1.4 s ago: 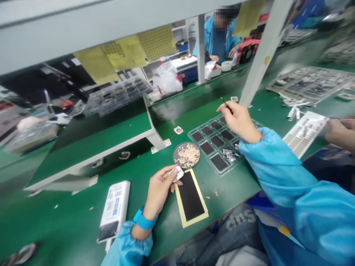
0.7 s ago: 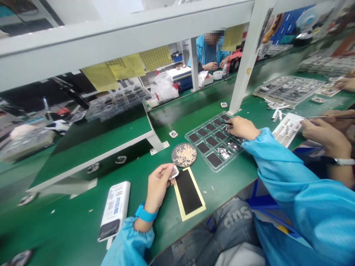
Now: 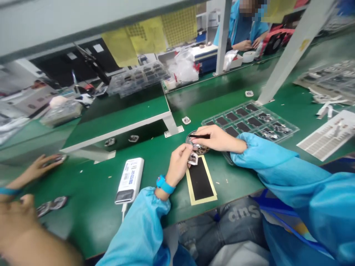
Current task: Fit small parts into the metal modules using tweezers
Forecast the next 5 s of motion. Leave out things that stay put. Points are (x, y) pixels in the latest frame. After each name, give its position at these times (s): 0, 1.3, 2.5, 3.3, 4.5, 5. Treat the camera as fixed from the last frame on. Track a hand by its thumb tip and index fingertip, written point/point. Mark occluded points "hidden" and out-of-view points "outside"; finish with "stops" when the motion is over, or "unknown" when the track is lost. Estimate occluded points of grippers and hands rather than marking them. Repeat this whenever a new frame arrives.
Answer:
black tweezers: (200, 136) (199, 137) (199, 136) (199, 136) (201, 145) (202, 148)
white square module housing: (192, 158) (187, 149) (187, 147) (189, 146) (189, 149) (189, 150)
small screen with circuit board: (192, 142) (187, 146) (188, 146) (189, 145) (189, 148) (190, 149)
left hand: (193, 144)/(196, 151) (180, 144)/(186, 140) (192, 152)/(187, 138) (194, 153)/(188, 139) (192, 153)/(188, 139) (194, 155)/(192, 142)
right hand: (192, 141)/(190, 142) (191, 148)/(194, 153) (191, 144)/(199, 151) (192, 147)/(193, 141) (195, 153)/(189, 145) (197, 150)/(191, 148)

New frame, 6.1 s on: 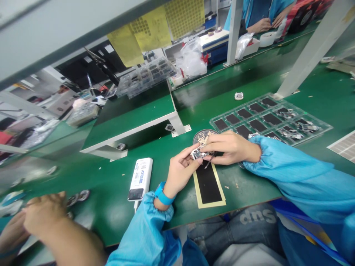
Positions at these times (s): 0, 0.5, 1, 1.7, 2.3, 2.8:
black tweezers: (213, 154) (211, 147) (206, 140) (206, 142) (207, 138) (207, 150)
left hand: (203, 160)/(200, 144) (201, 159)/(196, 142) (199, 157)/(194, 142) stops
right hand: (209, 158)/(200, 154) (203, 156)/(198, 142) (198, 155)/(198, 145) (194, 155)/(198, 152) (199, 145)/(198, 145) (203, 153)/(197, 151)

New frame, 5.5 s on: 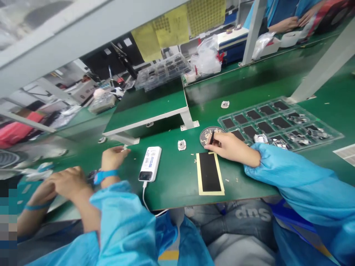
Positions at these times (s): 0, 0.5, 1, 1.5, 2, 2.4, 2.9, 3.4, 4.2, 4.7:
black tweezers: (212, 138) (212, 138) (213, 138) (212, 139) (215, 137) (217, 135) (219, 141) (217, 143) stops
white square module housing: (126, 149) (199, 160) (198, 162) (193, 158) (196, 157) (196, 156) (199, 156) stops
left hand: (139, 147)/(134, 145) (200, 167)/(204, 155) (206, 167)/(200, 155) (202, 161)/(197, 153) (202, 156)/(200, 152) (201, 153)/(195, 151) (201, 153)/(197, 150) (201, 152)/(197, 150) (202, 153)/(198, 151) (199, 149)/(197, 148)
right hand: (206, 147)/(211, 146) (206, 146)/(207, 145) (206, 146)/(208, 145) (206, 147)/(208, 146) (206, 143)/(208, 141) (208, 142)/(210, 141) (207, 149)/(206, 146) (206, 150)/(205, 149) (206, 153)/(205, 151) (206, 150)/(205, 148)

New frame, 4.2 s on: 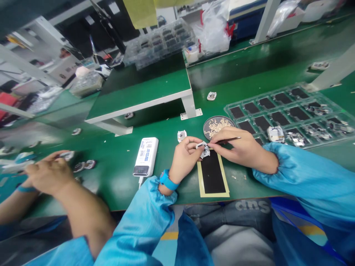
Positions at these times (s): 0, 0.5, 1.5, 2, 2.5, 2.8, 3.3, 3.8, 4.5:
black tweezers: (225, 140) (227, 138) (230, 133) (227, 134) (241, 112) (302, 96) (304, 126) (266, 115) (229, 125)
white square module housing: (204, 151) (203, 148) (201, 147) (201, 146) (196, 141) (195, 143) (206, 142) (211, 142) (216, 148)
small screen with circuit board: hidden hidden hidden hidden hidden (308, 136) (305, 134) (266, 129) (215, 134)
left hand: (207, 146)/(201, 144) (204, 142)/(201, 141) (202, 141)/(200, 139) (202, 141)/(199, 139) (198, 139)/(194, 133) (202, 142)/(196, 132) (214, 135)/(209, 136) (219, 140)/(217, 135) (218, 138)/(217, 144)
right hand: (213, 147)/(212, 145) (214, 144)/(212, 141) (214, 144)/(214, 139) (214, 143)/(213, 140) (239, 111)/(234, 122) (286, 104)/(286, 107) (298, 138)/(300, 133) (256, 122)/(255, 121) (217, 130)/(215, 126)

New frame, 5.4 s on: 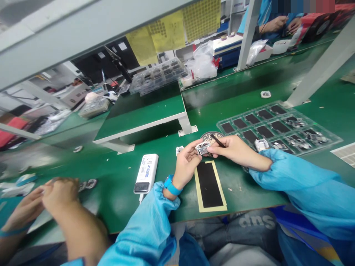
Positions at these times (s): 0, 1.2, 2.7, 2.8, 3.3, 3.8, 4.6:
black tweezers: (217, 140) (218, 144) (218, 140) (218, 140) (217, 143) (218, 142) (214, 150)
white square module housing: (202, 149) (205, 149) (208, 149) stops
left hand: (204, 155)/(203, 141) (202, 150)/(204, 141) (206, 155)/(204, 141) (206, 154)/(203, 141) (209, 153)/(206, 143) (208, 152)/(206, 147) (207, 154)/(209, 148)
right hand: (208, 150)/(211, 155) (209, 156)/(210, 155) (209, 148)/(215, 157) (208, 148)/(214, 154) (207, 152)/(206, 148) (206, 151)/(208, 150) (210, 152)/(205, 150)

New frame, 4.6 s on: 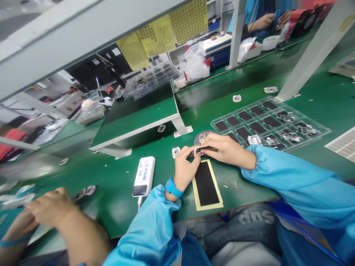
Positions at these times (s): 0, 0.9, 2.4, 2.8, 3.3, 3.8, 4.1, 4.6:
black tweezers: (207, 149) (217, 133) (210, 145) (211, 149) (210, 155) (211, 155) (210, 158) (217, 149)
white square module housing: (197, 150) hidden (137, 141) stops
white square module housing: (161, 128) (158, 130) (189, 169) (187, 169) (188, 169) (189, 169) (189, 169) (194, 154)
left hand: (201, 153)/(203, 147) (162, 132)/(158, 134) (199, 167)/(200, 164) (198, 169)/(200, 165) (198, 169)/(199, 165) (198, 169)/(199, 165) (198, 169)/(199, 165) (196, 155)/(196, 149)
right hand: (204, 151)/(199, 150) (210, 135)/(212, 142) (203, 151)/(203, 151) (203, 158)/(203, 157) (202, 162)/(200, 161) (203, 163)/(200, 163) (203, 165)/(199, 165) (207, 155)/(201, 153)

